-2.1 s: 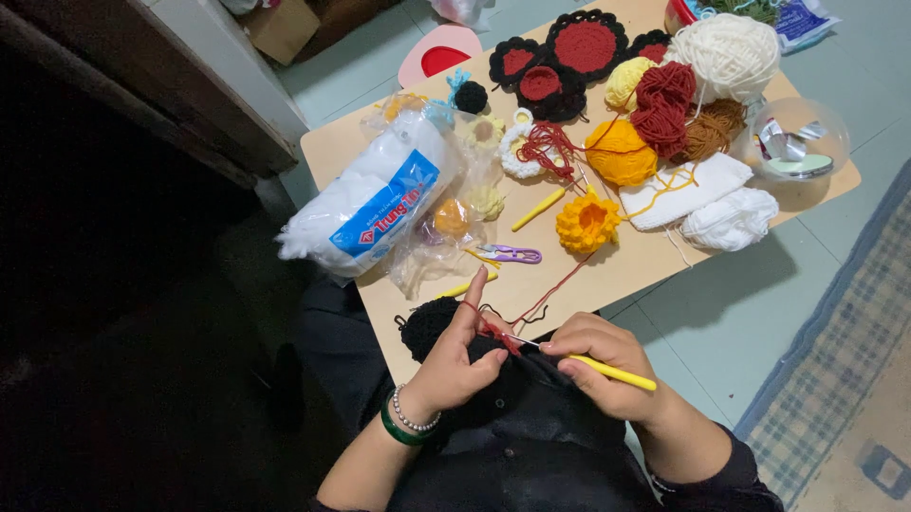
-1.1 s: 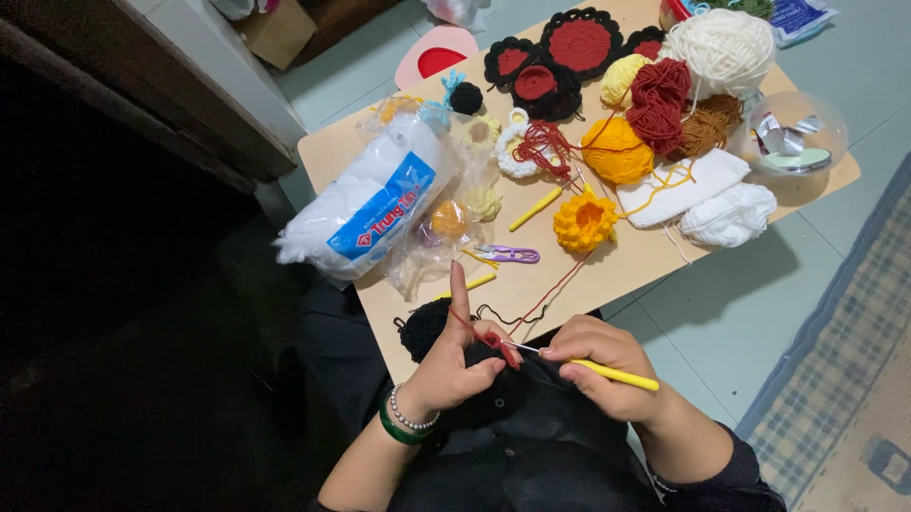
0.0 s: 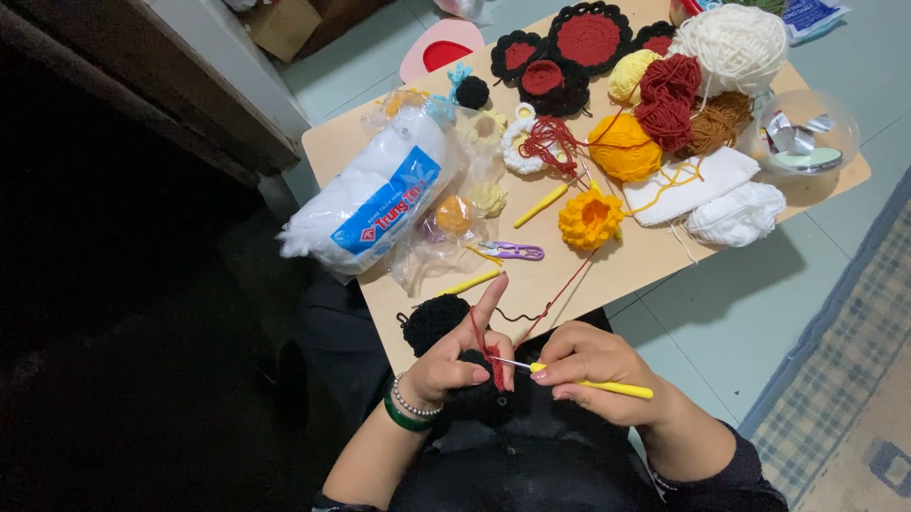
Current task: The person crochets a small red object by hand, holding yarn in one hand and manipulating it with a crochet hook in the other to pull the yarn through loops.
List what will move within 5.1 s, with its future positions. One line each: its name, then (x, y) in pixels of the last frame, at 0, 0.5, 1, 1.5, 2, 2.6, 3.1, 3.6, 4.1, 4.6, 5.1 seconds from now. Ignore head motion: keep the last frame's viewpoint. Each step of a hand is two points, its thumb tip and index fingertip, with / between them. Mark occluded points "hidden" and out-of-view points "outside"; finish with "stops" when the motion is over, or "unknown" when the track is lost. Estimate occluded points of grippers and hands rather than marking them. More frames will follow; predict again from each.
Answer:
yellow-handled crochet hook: (581, 380) (582, 378) (582, 382) (580, 381) (579, 377) (566, 348) (538, 326) (568, 341) (584, 354) (552, 344) (560, 332)
small red and black crochet piece: (487, 367) (487, 369) (488, 372) (488, 373) (492, 370) (493, 344) (486, 332) (493, 348) (494, 371) (500, 357) (507, 342)
left hand: (486, 379)/(506, 277) (484, 380)/(514, 282) (485, 383)/(518, 286) (485, 384)/(521, 288) (494, 386)/(520, 285) (504, 349)/(429, 283) (493, 334)/(414, 276) (498, 357)/(450, 264) (499, 387)/(502, 278) (508, 373)/(481, 268) (522, 361)/(467, 262)
right hand: (553, 393)/(541, 385) (558, 393)/(544, 385) (559, 398)/(544, 391) (558, 396)/(541, 391) (553, 392)/(541, 385) (558, 346)/(541, 339) (546, 317)/(527, 313) (556, 350)/(542, 339) (569, 373)/(558, 365) (545, 340)/(532, 344) (552, 325)/(530, 329)

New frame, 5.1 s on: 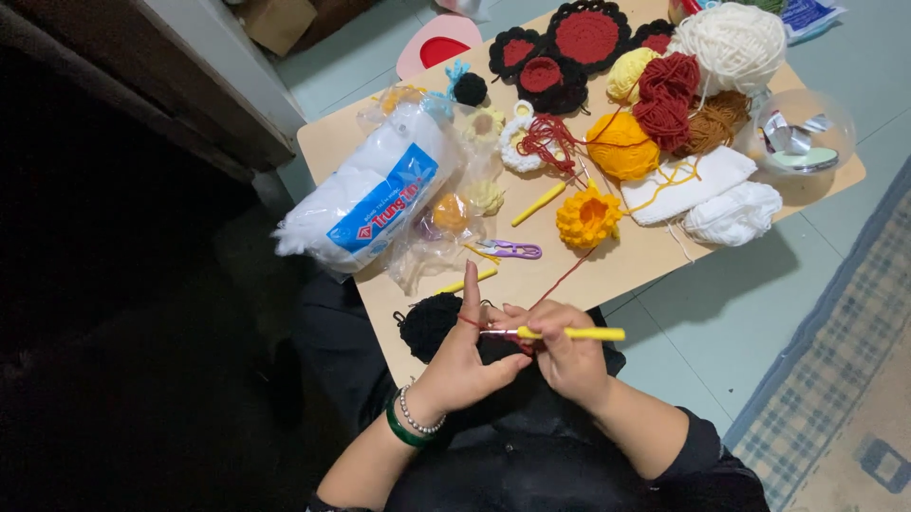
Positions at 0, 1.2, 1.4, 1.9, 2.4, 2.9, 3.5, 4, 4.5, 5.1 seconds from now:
yellow-handled crochet hook: (558, 333) (563, 310) (560, 307) (552, 305) (548, 306) (546, 308) (561, 332) (548, 308) (558, 312) (565, 311)
left hand: (520, 361)/(464, 261) (489, 343)/(443, 265) (513, 354)/(453, 261) (491, 336)/(454, 261) (488, 333)/(456, 262) (493, 338)/(462, 264) (504, 335)/(439, 272) (506, 335)/(456, 259) (513, 358)/(494, 270) (519, 338)/(470, 256)
right hand: (550, 326)/(528, 330) (562, 297)/(548, 307) (554, 292)/(539, 301) (552, 288)/(539, 296) (551, 290)/(537, 299) (547, 291)/(533, 298) (546, 332)/(542, 322) (559, 306)/(547, 302) (563, 310)/(554, 309) (570, 305)/(554, 307)

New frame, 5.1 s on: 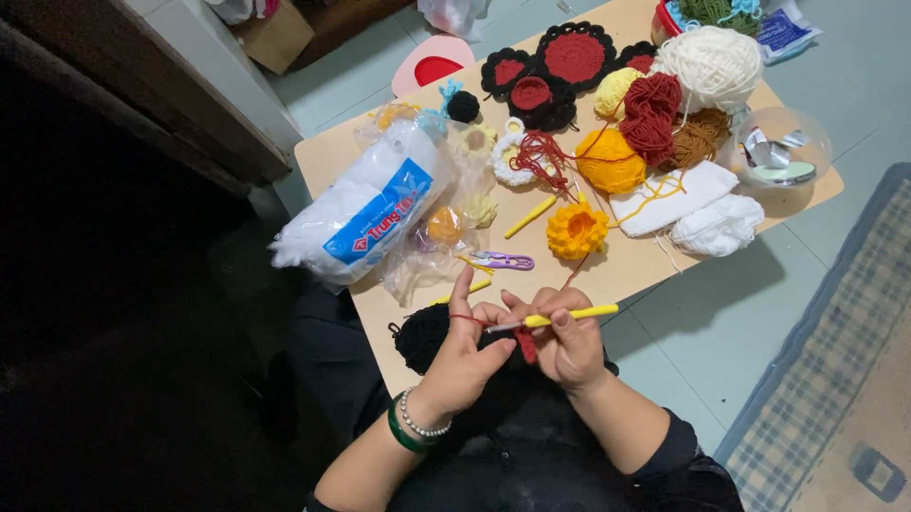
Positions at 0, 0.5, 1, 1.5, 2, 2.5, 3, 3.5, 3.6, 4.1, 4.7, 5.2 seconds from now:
yellow-handled crochet hook: (557, 317) (543, 357) (568, 303) (573, 322) (571, 291) (581, 293) (589, 355) (575, 395) (577, 393) (547, 383) (535, 381) (540, 405)
small red and black crochet piece: (511, 344) (504, 333) (514, 310) (518, 308) (513, 331) (510, 343) (503, 334) (502, 336) (502, 336) (499, 331) (496, 341) (485, 343)
left hand: (512, 344)/(463, 265) (514, 339)/(448, 270) (526, 331)/(516, 280) (534, 326)/(499, 263) (516, 332)/(501, 280) (509, 348)/(510, 295) (506, 349)/(497, 292) (515, 354)/(486, 297) (518, 354)/(486, 299) (510, 352)/(482, 296) (496, 365)/(508, 310) (476, 363)/(493, 310)
right hand: (561, 311)/(546, 313) (522, 359)/(521, 347) (556, 294)/(546, 295) (564, 317)/(557, 311) (581, 278)/(568, 280) (571, 296)/(562, 298) (556, 352)/(554, 340) (542, 384)/(554, 385) (546, 385)/(559, 382) (516, 378)/(528, 378) (506, 373)/(510, 376) (509, 395)/(519, 398)

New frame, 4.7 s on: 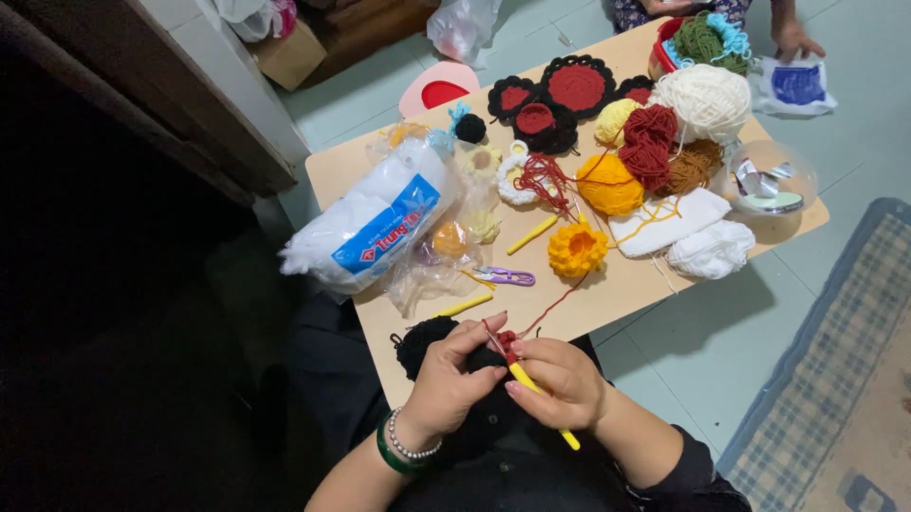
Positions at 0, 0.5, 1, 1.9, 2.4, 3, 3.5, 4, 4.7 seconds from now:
yellow-handled crochet hook: (535, 391) (540, 415) (546, 426) (544, 420) (569, 401) (543, 398) (568, 373) (543, 403) (553, 366)
left hand: (498, 376)/(510, 322) (478, 373)/(495, 322) (474, 376)/(502, 333) (478, 377)/(500, 323) (479, 375)/(508, 335) (491, 358)/(502, 324) (491, 362)/(511, 336) (490, 354)/(496, 309) (498, 349)/(506, 313)
right hand: (507, 383)/(511, 385) (509, 405)/(520, 408) (512, 413)/(523, 411) (520, 407)/(526, 402) (546, 409)/(538, 399) (514, 397)/(514, 382) (544, 373)/(538, 369) (514, 400)/(519, 389) (525, 360)/(531, 344)

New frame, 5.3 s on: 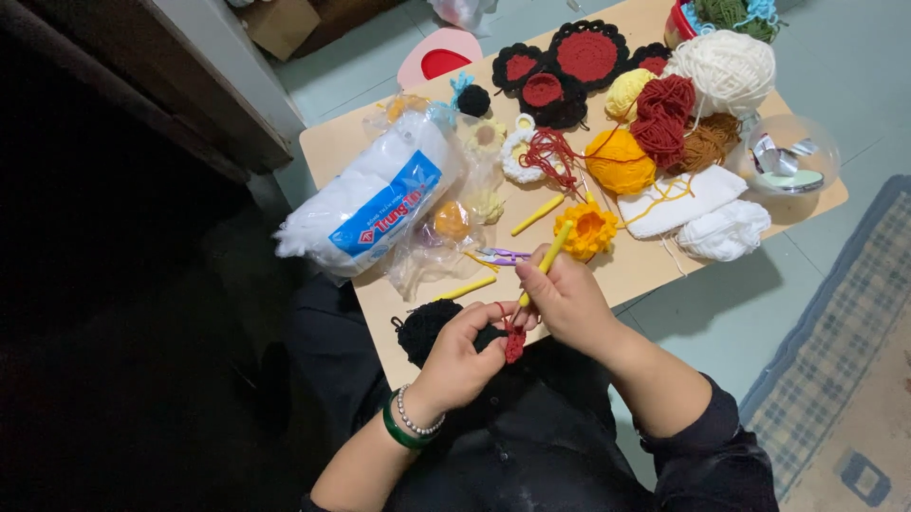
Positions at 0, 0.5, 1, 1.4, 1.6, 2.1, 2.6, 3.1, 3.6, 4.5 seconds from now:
yellow-handled crochet hook: (541, 272) (538, 269) (547, 283) (540, 282) (539, 286) (539, 289) (563, 301) (562, 330) (543, 302) (557, 320)
small red and black crochet piece: (504, 343) (505, 348) (508, 349) (506, 355) (506, 359) (504, 361) (499, 345) (507, 341) (504, 336) (483, 322)
left hand: (507, 346)/(521, 312) (509, 352)/(524, 314) (509, 352)/(523, 321) (505, 356)/(518, 331) (506, 360)/(518, 337) (500, 366)/(521, 336) (502, 353)/(498, 278) (515, 349)/(468, 261) (497, 343)/(468, 262) (485, 340)/(427, 311)
right hand: (523, 262)/(525, 285) (520, 264)/(526, 288) (529, 279)/(533, 297) (519, 278)/(524, 298) (519, 284)/(524, 305) (518, 291)/(527, 311) (557, 290)/(550, 304) (543, 324)/(541, 322) (543, 297)/(539, 296) (545, 318)/(548, 311)

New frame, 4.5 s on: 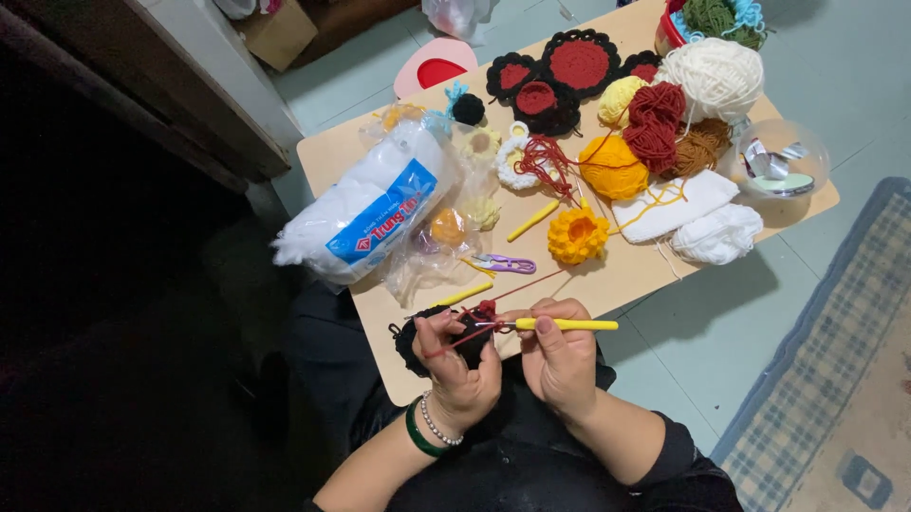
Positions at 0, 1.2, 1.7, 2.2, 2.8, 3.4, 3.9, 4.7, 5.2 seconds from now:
yellow-handled crochet hook: (552, 324) (542, 311) (544, 291) (545, 305) (546, 304) (536, 305) (535, 306) (550, 319) (561, 340)
small red and black crochet piece: (478, 327) (492, 332) (503, 334) stops
left hand: (483, 345)/(422, 318) (495, 341)/(431, 282) (492, 354)/(479, 286) (497, 344)/(499, 294) (499, 354)/(479, 288) (494, 353)/(482, 290) (494, 350)/(475, 286) (493, 350)/(473, 286) (496, 343)/(450, 273)
right hand: (540, 323)/(543, 316) (528, 306)/(522, 300) (535, 287)/(529, 287) (526, 306)/(522, 300) (537, 299)/(531, 298) (532, 299)/(526, 300) (530, 299)/(526, 300) (530, 315)/(527, 311) (541, 333)/(545, 321)

